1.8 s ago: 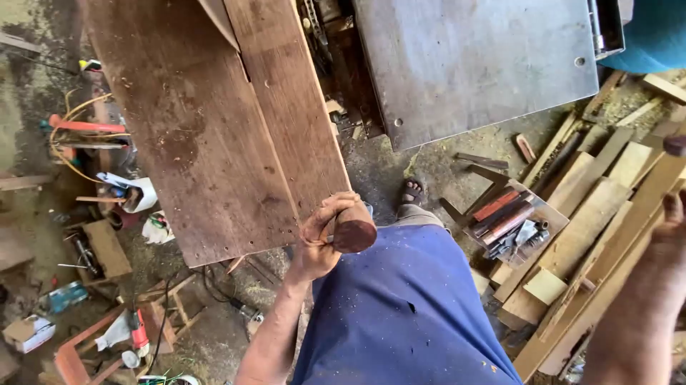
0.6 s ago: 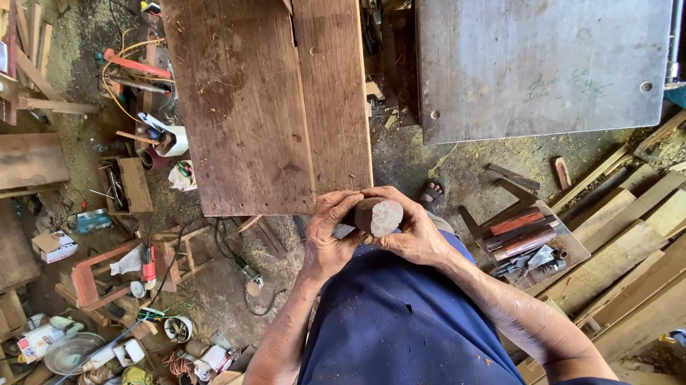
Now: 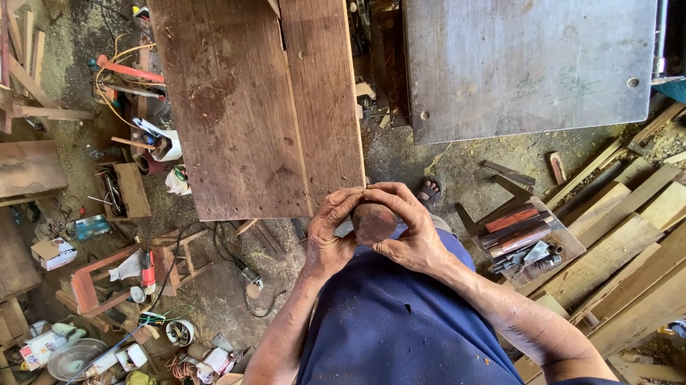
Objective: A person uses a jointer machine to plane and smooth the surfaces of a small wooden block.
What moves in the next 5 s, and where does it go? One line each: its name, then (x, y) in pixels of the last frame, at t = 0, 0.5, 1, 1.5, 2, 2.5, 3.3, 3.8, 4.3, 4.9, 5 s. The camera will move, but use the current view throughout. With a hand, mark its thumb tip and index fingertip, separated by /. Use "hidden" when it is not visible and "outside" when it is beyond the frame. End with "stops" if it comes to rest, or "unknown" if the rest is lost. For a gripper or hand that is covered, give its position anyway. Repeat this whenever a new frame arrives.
dark round wooden log piece: (373, 220) (370, 212) (387, 213) (397, 213) (368, 193) (389, 174) (297, 173) (275, 155) (266, 122) (259, 93) (256, 81)
left hand: (378, 218)/(367, 194) (373, 238)/(354, 196) (343, 247)/(356, 226) (370, 247)/(381, 225) (362, 231)/(353, 202) (340, 216)/(336, 201) (329, 173)/(323, 159) (276, 169)/(269, 148) (271, 138)/(262, 114) (273, 106)/(252, 77) (271, 96)/(251, 67)
right hand: (359, 243)/(363, 193) (373, 225)/(373, 187) (412, 187)/(397, 198) (397, 180)/(382, 197) (375, 208)/(379, 163) (360, 193)/(373, 179) (334, 187)/(332, 155) (326, 165)/(328, 137) (303, 135)/(297, 109) (297, 101)/(297, 76) (294, 88)/(292, 62)

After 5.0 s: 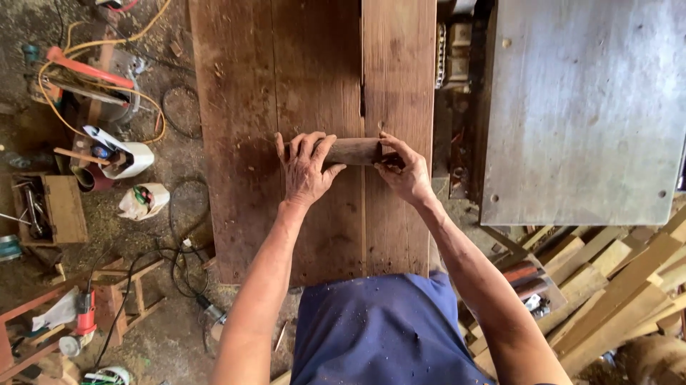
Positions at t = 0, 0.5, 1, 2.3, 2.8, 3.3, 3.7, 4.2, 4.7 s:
dark round wooden log piece: (334, 151) (331, 107) (331, 93) (326, 58) (305, 133) (390, 253) (502, 292) (450, 251) (397, 268)
small dark wooden end offcut: hidden hidden hidden (377, 55) (474, 126) hidden hidden hidden hidden
left hand: (344, 166)/(334, 136) (340, 125)/(330, 93) (342, 111)/(329, 79) (338, 76)/(328, 43) (316, 151)/(297, 120) (390, 271)/(381, 233) (465, 320)/(477, 274) (460, 302)/(427, 246) (401, 268)/(398, 239)
right hand: (378, 165)/(382, 140) (373, 120)/(377, 92) (374, 106)/(377, 79) (374, 70)/(378, 42) (462, 147)/(488, 114) (667, 264)/outside (471, 321)/(483, 282) (448, 243)/(454, 212) (376, 298)/(381, 241)

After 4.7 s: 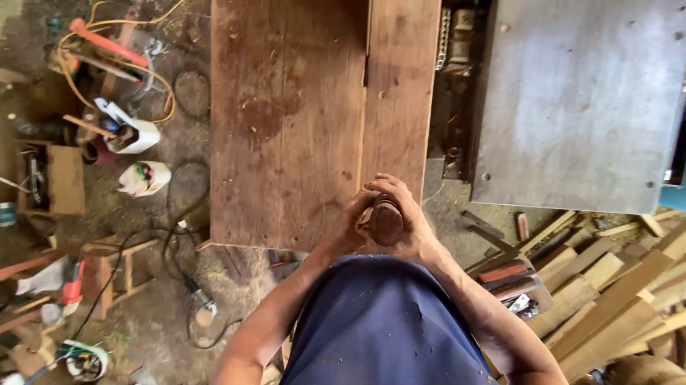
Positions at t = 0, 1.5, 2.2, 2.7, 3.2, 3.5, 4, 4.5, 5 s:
dark round wooden log piece: (384, 221) (385, 104) (360, 154) (371, 157) (375, 134) (377, 115) (376, 96) (376, 91) (376, 88)
left hand: (389, 229)/(388, 199) (380, 146)/(375, 141) (350, 185)/(345, 177) (371, 210)/(370, 182) (371, 185)/(365, 162) (373, 163)/(368, 142) (372, 144)/(368, 121) (373, 137)/(369, 117) (371, 136)/(367, 116)
right hand: (361, 242)/(371, 187) (390, 117)/(400, 104) (382, 159)/(388, 137) (376, 185)/(389, 169) (381, 162)/(387, 149) (379, 143)/(385, 131) (379, 123)/(387, 113) (379, 118)/(387, 107) (379, 115)/(386, 106)

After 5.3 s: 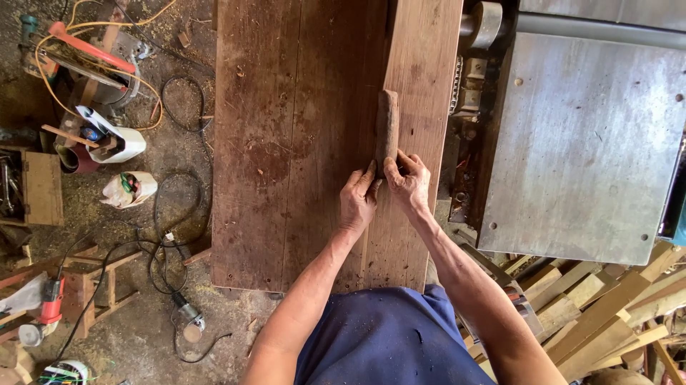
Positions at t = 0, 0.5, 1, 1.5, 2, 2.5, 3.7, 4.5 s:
dark round wooden log piece: (387, 134) (388, 127) (389, 118) (390, 109) (395, 98) (363, 207) (273, 241) (293, 241)
left hand: (382, 181)/(379, 162) (382, 172)/(379, 155) (384, 163)/(380, 149) (386, 154)/(381, 144) (381, 151)/(385, 149) (381, 226)/(357, 212) (273, 238)/(273, 230) (279, 240)/(271, 231)
right hand: (390, 160)/(396, 150) (390, 154)/(395, 143) (391, 143)/(397, 134) (392, 135)/(397, 125) (398, 117)/(399, 115) (369, 244)/(378, 215) (365, 241)/(362, 227) (383, 241)/(400, 211)

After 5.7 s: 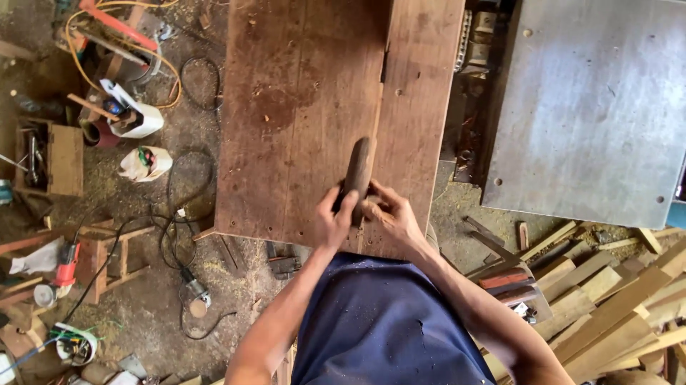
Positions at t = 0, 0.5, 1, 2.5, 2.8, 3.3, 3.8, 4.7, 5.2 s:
dark round wooden log piece: (357, 180) (380, 159) (389, 128) (394, 82) (393, 79) (395, 69) (396, 57) (403, 9) outside
left hand: (361, 194)/(357, 192) (359, 205)/(364, 174) (356, 178)/(364, 147) (386, 136)/(388, 114) (387, 133)/(388, 113) (388, 122)/(390, 108) (388, 126)/(385, 114) (386, 155)/(385, 147) (385, 154)/(385, 145)
right hand: (362, 207)/(369, 182) (391, 211)/(392, 166) (395, 182)/(401, 135) (394, 132)/(393, 101) (394, 128)/(392, 97) (397, 119)/(394, 89) (400, 104)/(400, 76) (408, 64)/(406, 33) (409, 45)/(410, 11)

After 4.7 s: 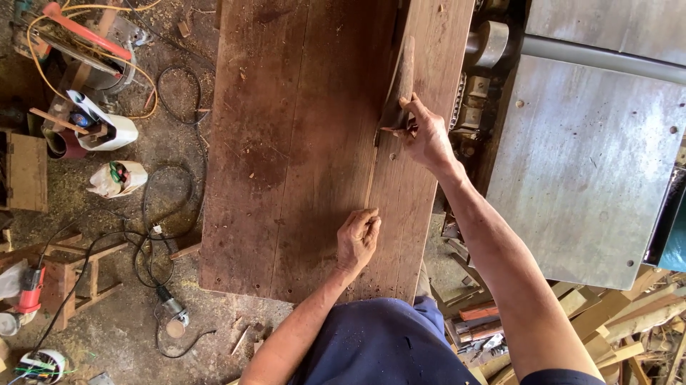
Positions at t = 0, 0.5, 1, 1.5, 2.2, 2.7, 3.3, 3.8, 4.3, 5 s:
dark round wooden log piece: (401, 83) (405, 63) (391, 166) (378, 201) (385, 168) (386, 152) (387, 140) (389, 131) (390, 125) (392, 109)
left hand: (378, 220)/(377, 212) (377, 219)/(378, 212) (377, 236)/(370, 214) (370, 246)/(366, 218) (380, 215)/(376, 189) (380, 199)/(374, 173) (381, 192)/(375, 179) (380, 185)/(378, 171) (391, 167)/(399, 175) (392, 154)/(405, 156)
right hand: (403, 131)/(403, 104) (404, 109)/(407, 79) (398, 213)/(395, 185) (382, 236)/(394, 214) (383, 200)/(393, 177) (386, 185)/(394, 162) (386, 175)/(396, 149) (389, 164)/(399, 138) (390, 159)/(401, 133) (392, 144)/(402, 119)

